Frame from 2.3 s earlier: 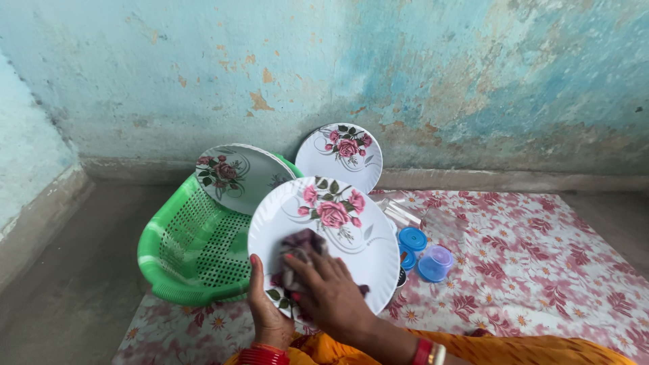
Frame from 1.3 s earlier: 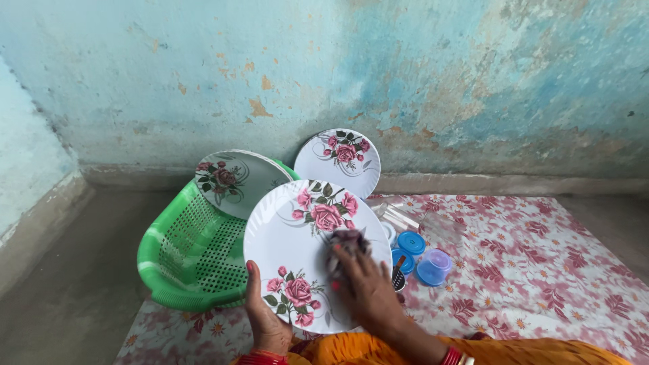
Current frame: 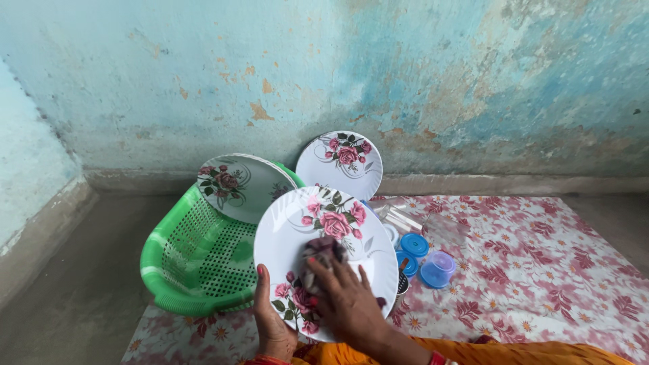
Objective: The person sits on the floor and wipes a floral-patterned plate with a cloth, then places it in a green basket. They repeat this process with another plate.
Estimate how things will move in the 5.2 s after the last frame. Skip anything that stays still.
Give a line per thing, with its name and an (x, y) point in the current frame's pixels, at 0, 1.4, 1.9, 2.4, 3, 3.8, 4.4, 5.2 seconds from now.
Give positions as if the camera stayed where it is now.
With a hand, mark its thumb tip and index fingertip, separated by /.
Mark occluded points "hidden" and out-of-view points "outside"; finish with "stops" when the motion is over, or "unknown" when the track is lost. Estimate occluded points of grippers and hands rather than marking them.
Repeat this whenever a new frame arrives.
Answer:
white rose-patterned plate: (326, 263) (368, 281) (369, 282) (331, 265) (348, 273) (336, 270) (346, 272) (329, 264)
maroon and grey checked cloth: (322, 259) (381, 199) (307, 224) (378, 230) (298, 236) (377, 230) (299, 235) (353, 252)
left hand: (258, 268)/(283, 254) (303, 280)/(313, 270) (302, 284)/(313, 277) (279, 276)/(285, 266) (276, 269)/(291, 256) (279, 275)/(287, 265) (280, 272)/(294, 260) (270, 269)/(281, 259)
right hand: (315, 300)/(314, 259) (379, 213)/(371, 178) (313, 259)/(298, 226) (363, 254)/(374, 218) (290, 274)/(287, 233) (360, 255)/(370, 222) (292, 270)/(290, 230) (339, 278)/(347, 240)

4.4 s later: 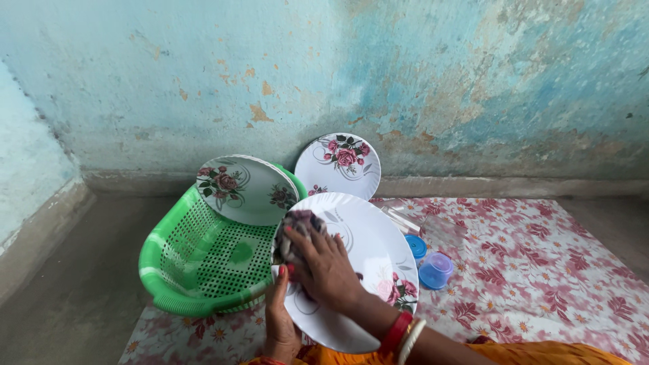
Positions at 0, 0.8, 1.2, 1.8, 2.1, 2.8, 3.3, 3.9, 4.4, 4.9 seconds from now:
white rose-patterned plate: (345, 271) (328, 262) (339, 268) (326, 261) (324, 261) (353, 276) (342, 264) (379, 297) (346, 268) (337, 263)
maroon and grey checked cloth: (299, 233) (352, 251) (297, 243) (353, 224) (330, 259) (339, 190) (396, 238) (338, 219) (382, 216) (319, 262)
left hand: (280, 270)/(293, 259) (270, 267)/(280, 258) (278, 268)/(288, 256) (270, 270)/(277, 258) (266, 269)/(277, 258) (294, 283)/(303, 271) (298, 278)/(300, 264) (314, 280)/(321, 275) (288, 276)/(290, 265) (278, 270)/(280, 258)
right hand: (292, 268)/(290, 228) (338, 276)/(346, 239) (291, 281)/(289, 240) (340, 246)/(348, 214) (321, 291)/(325, 250) (325, 213)/(334, 178) (386, 242)/(407, 217) (351, 245)/(326, 211) (380, 227)/(382, 192) (313, 305)/(310, 262)

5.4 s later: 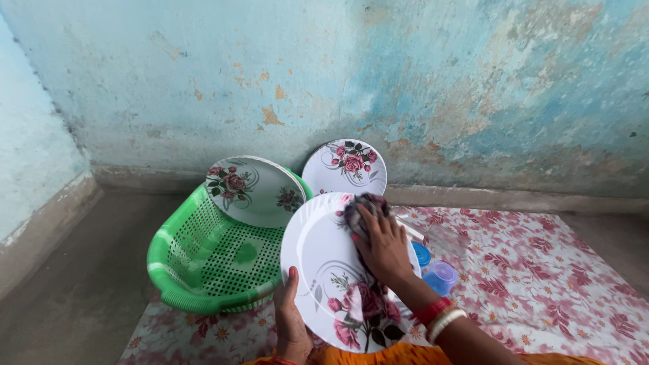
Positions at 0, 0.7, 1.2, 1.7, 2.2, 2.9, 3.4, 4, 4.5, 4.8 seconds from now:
white rose-patterned plate: (351, 272) (353, 274) (350, 276) (355, 251) (369, 288) (422, 238) (441, 236) (439, 247) (435, 244) (433, 255)
maroon and grey checked cloth: (365, 212) (313, 228) (387, 234) (444, 223) (425, 214) (427, 189) (442, 199) (456, 209) (458, 199) (457, 202)
left hand: (290, 270)/(299, 263) (292, 270)/(298, 261) (291, 272)/(301, 263) (257, 277)/(285, 260) (286, 269)/(313, 266) (404, 230)/(398, 225) (434, 252)/(432, 233) (431, 267)/(434, 258) (431, 274)/(436, 267) (431, 278)/(436, 269)
right hand: (354, 237)/(363, 205) (304, 262)/(305, 224) (378, 247)/(390, 217) (461, 213)/(456, 191) (439, 208)/(423, 201) (422, 201)/(434, 165) (448, 220)/(455, 182) (445, 237)/(476, 188) (463, 200)/(472, 170) (451, 217)/(473, 174)

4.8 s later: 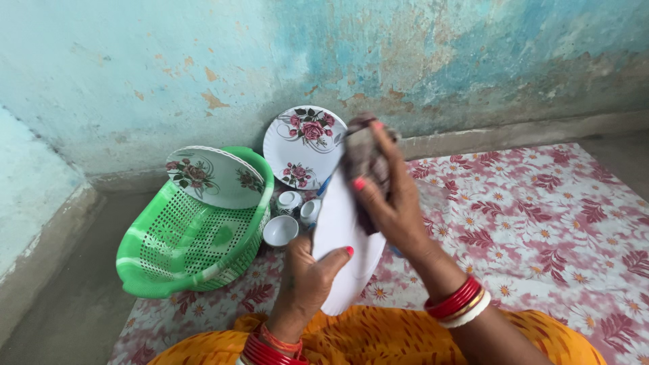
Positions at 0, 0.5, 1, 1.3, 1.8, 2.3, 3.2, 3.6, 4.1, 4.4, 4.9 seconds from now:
white rose-patterned plate: (351, 223) (341, 222) (360, 209) (348, 216) (363, 205) (370, 220) (355, 214) (348, 254) (341, 226) (344, 239) (339, 223)
maroon and grey checked cloth: (366, 162) (355, 164) (408, 175) (379, 155) (410, 187) (442, 145) (428, 170) (350, 192) (402, 179) (380, 162) (401, 161)
left hand: (347, 248)/(356, 238) (342, 245)/(350, 241) (347, 253)/(357, 236) (343, 248)/(354, 236) (346, 253)/(355, 236) (350, 266)/(355, 244) (335, 253)/(344, 240) (347, 257)/(356, 250) (321, 245)/(324, 230) (339, 252)/(346, 242) (321, 244)/(324, 232)
right hand: (360, 180)/(382, 127) (365, 183)/(376, 131) (423, 153)/(415, 143) (383, 169)/(401, 125) (422, 157)/(404, 159) (436, 148)/(459, 126) (434, 150)/(433, 144) (348, 212)/(366, 169) (406, 167)/(414, 166) (372, 181)/(388, 142) (398, 157)/(408, 141)

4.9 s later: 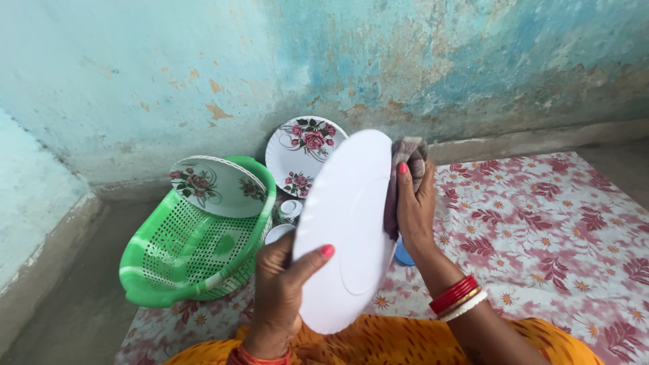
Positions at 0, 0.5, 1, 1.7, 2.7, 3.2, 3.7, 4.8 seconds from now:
white rose-patterned plate: (345, 231) (342, 211) (310, 207) (331, 214) (368, 226) (363, 224) (366, 232) (360, 220)
maroon and grey checked cloth: (406, 170) (413, 178) (301, 219) (317, 203) (410, 164) (433, 159) (336, 197) (428, 178)
left hand: (327, 252)/(330, 240) (300, 222)/(298, 209) (240, 220)/(269, 209) (264, 216)/(290, 203) (354, 245)/(354, 233) (334, 242)/(339, 231) (349, 256)/(354, 242) (342, 252)/(346, 240)
right hand: (403, 166)/(413, 151) (410, 167)/(418, 160) (304, 258)/(308, 206) (321, 236)/(328, 186) (407, 166)/(416, 148) (430, 160)/(441, 140) (338, 235)/(342, 189) (430, 162)/(430, 153)

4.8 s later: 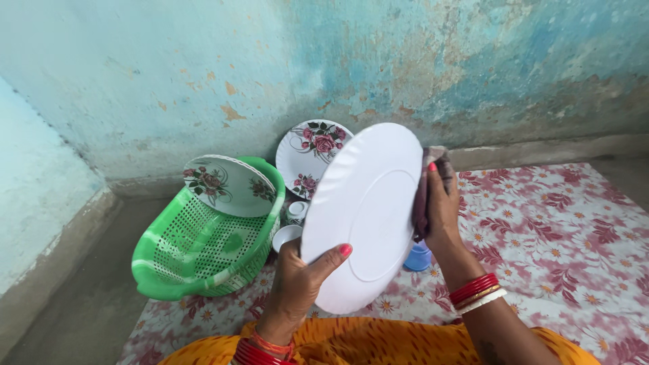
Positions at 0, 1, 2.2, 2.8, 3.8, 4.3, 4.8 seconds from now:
white rose-patterned plate: (363, 218) (365, 225) (369, 238) (362, 226) (335, 204) (356, 217) (360, 211)
maroon and grey checked cloth: (431, 179) (422, 165) (435, 159) (423, 164) (350, 195) (428, 166) (450, 178)
left hand: (345, 248)/(349, 236) (356, 254)/(361, 246) (349, 259)/(354, 249) (349, 248)/(355, 240) (308, 215)/(318, 229) (328, 235)/(341, 248) (238, 226)/(251, 202)
right hand: (433, 164)/(434, 155) (422, 158)/(430, 143) (428, 161)/(442, 137) (419, 159)/(430, 142) (344, 216)/(362, 171) (427, 163)/(435, 151) (474, 154)/(456, 139)

